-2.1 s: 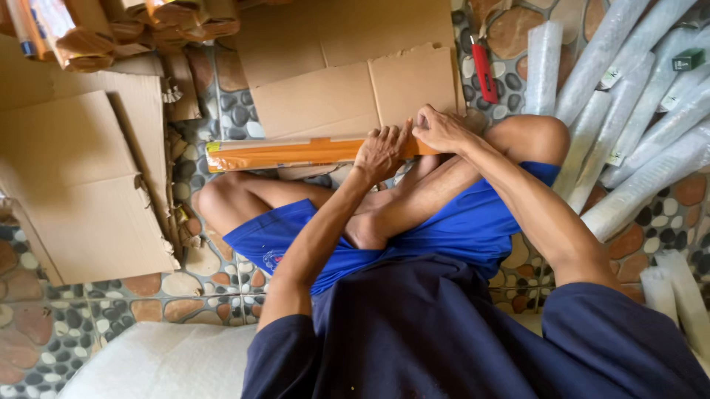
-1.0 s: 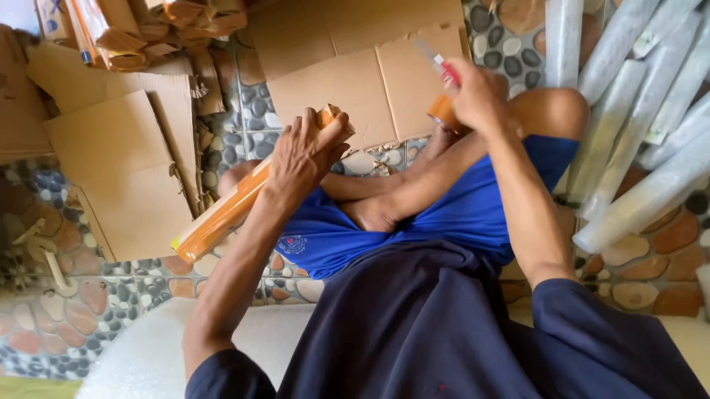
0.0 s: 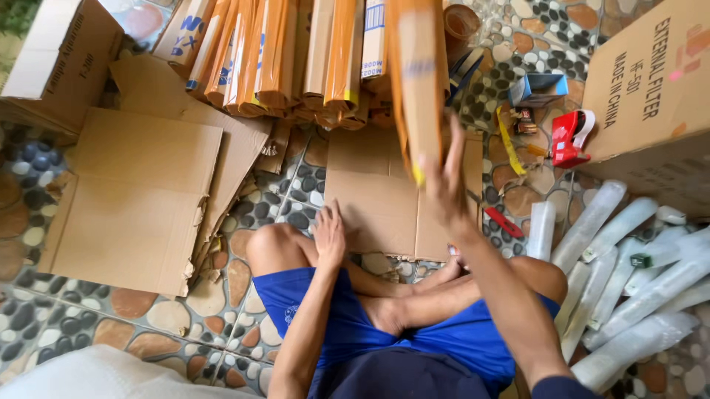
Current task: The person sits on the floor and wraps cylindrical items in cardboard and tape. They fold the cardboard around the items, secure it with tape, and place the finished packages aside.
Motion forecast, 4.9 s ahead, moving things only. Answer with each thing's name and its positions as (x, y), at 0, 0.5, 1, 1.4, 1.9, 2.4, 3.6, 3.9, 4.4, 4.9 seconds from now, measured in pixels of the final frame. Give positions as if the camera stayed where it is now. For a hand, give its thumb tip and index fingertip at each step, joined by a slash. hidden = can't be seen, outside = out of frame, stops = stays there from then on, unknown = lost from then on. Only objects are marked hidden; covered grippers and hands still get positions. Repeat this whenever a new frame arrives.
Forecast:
orange tape roll: (469, 252) (469, 252) (498, 221) (532, 212) (523, 209) stops
cardboard sheet with blue print: (394, 214) (394, 214) (398, 214) (389, 215) (388, 222) (386, 215) (388, 221) (386, 213) (383, 225) (380, 224)
left hand: (337, 220)/(330, 201) (346, 221)/(322, 212) (373, 252)/(376, 215) (379, 227)/(392, 216) (374, 220)/(370, 222) (372, 232)/(364, 225) (361, 213)/(364, 202) (344, 221)/(340, 219) (358, 235)/(365, 223) (344, 226)/(337, 221)
right hand: (418, 154)/(441, 114) (417, 130)/(443, 108) (476, 226)/(504, 209) (487, 215)/(511, 196) (416, 244)/(422, 239) (417, 246)/(422, 241) (433, 242)/(438, 225) (425, 241)/(431, 234) (418, 248)/(425, 245) (426, 246)/(427, 236)

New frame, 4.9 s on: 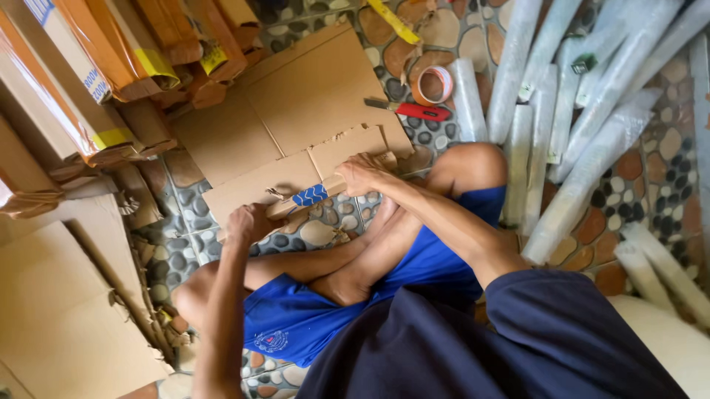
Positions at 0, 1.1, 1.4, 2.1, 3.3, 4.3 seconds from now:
bubble-wrapped tube: (469, 102) (556, 94) (342, 125) (302, 187) (303, 200) hidden
left hand: (266, 212)/(259, 208) (305, 222)/(279, 199) (306, 213)/(285, 193) (284, 222)/(286, 221) (310, 213)/(292, 201) (319, 193)/(297, 176)
right hand: (345, 195)/(343, 181) (545, 146)/(569, 133) (390, 148)/(387, 126) (323, 186)/(316, 174) (313, 206)/(314, 186) (304, 165)/(305, 147)

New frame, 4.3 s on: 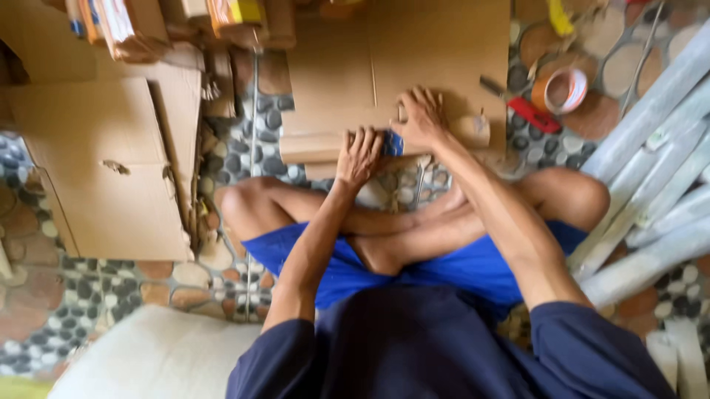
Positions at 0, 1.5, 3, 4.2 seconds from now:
orange tape roll: (560, 91) (560, 91) (501, 117) (395, 162)
cardboard sheet with blue print: (384, 140) (381, 126) (376, 125) (384, 120)
left hand: (391, 152)/(378, 127) (381, 148)/(371, 109) (375, 137)/(361, 117) (394, 137)/(371, 108)
right hand: (390, 119)/(399, 100) (380, 104)/(393, 112) (496, 129)/(495, 123) (406, 164)/(403, 131)

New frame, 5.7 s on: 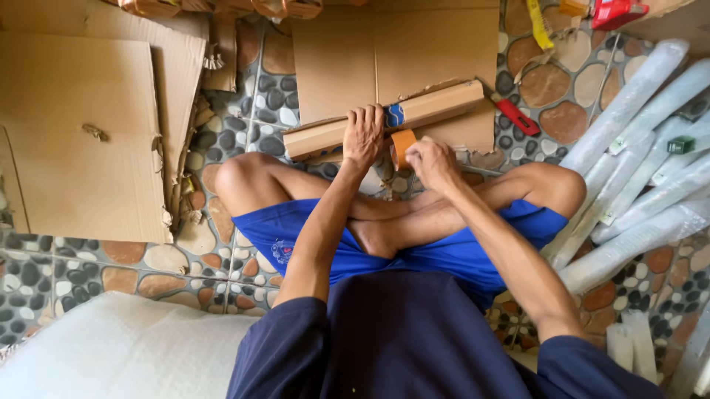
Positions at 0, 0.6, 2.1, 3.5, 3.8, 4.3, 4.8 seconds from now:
orange tape roll: (404, 149) (405, 147) (453, 157) (459, 131) (474, 127) (426, 140) (408, 146)
cardboard sheet with blue print: (386, 119) (384, 125) (456, 137) (361, 133) (360, 130) (366, 105) (267, 117)
left hand: (390, 130)/(375, 106) (392, 143)/(377, 111) (433, 144)/(448, 165) (422, 139)/(415, 106) (438, 144)/(445, 93) (384, 101)/(365, 35) (148, 107)/(194, 73)
right hand: (408, 163)/(406, 161) (389, 102)/(391, 98) (438, 157)/(438, 161) (438, 132)/(457, 135) (468, 127)/(487, 127) (429, 78)/(455, 112) (382, 147)/(413, 150)

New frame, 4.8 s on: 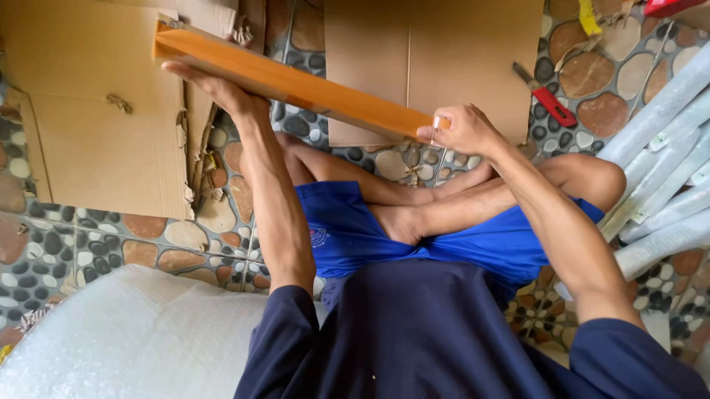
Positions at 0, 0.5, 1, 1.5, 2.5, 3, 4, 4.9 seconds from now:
red utility knife: (549, 101) (549, 101) (549, 101) (549, 101) (549, 101) (549, 101) (454, 137) (558, 112)
orange tape roll: (439, 130) (406, 120) (545, 94) (399, 74) (459, 126) (486, 160) hidden hidden
cardboard sheet with blue print: (294, 91) (292, 86) (457, 68) (368, 82) (351, 113) (348, 136) (306, 134) outside
left hand: (172, 73)/(220, 40) (380, 125)/(389, 79) (514, 82)/outside (364, 5)/outside (427, 135)/(438, 99) (435, 160)/(467, 143) (405, 143)/(436, 116) (337, 88)/(306, 68)
right hand: (412, 130)/(445, 135) (389, 125)/(413, 131) (566, 26)/(565, 65) (402, 45)/(420, 64) (436, 125)/(455, 125) (499, 122)/(509, 111) (476, 154)/(471, 133) outside

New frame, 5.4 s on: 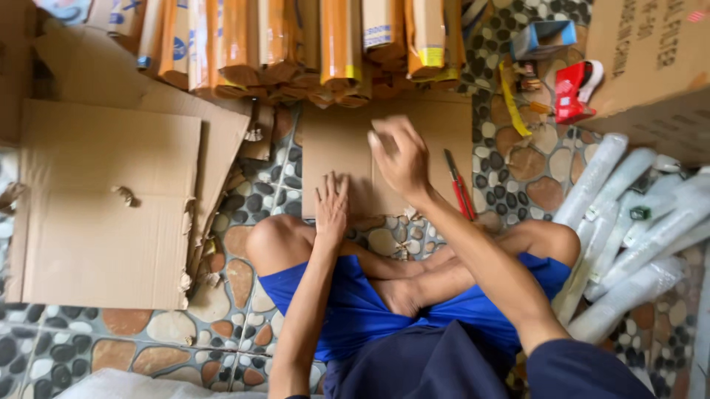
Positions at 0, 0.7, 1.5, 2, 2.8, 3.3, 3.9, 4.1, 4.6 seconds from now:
orange tape roll: hidden (458, 182) (528, 173) stops
plain cardboard sheet: (386, 155) (393, 144) (390, 157) (389, 165) (404, 167) (403, 165) (406, 170) (408, 170) (398, 170)
bubble-wrapped tube: (591, 180) (591, 180) (591, 180) (591, 180) (591, 180) (591, 180) (605, 183) (599, 183) (452, 157)
left hand: (344, 199)/(344, 174) (362, 196)/(375, 175) (351, 208)/(349, 211) (377, 219)/(390, 190) (344, 207)/(342, 203) (379, 225)/(355, 214) (380, 224)/(348, 208) (378, 226)/(357, 199) (391, 226)/(387, 209)
right hand: (373, 135)/(376, 123) (437, 184)/(448, 178) (443, 214)/(447, 189) (417, 201)/(426, 192) (446, 215)/(437, 208) (421, 226)/(424, 220) (558, 205)/(589, 204) (562, 194)/(591, 194) (479, 208)/(484, 168)

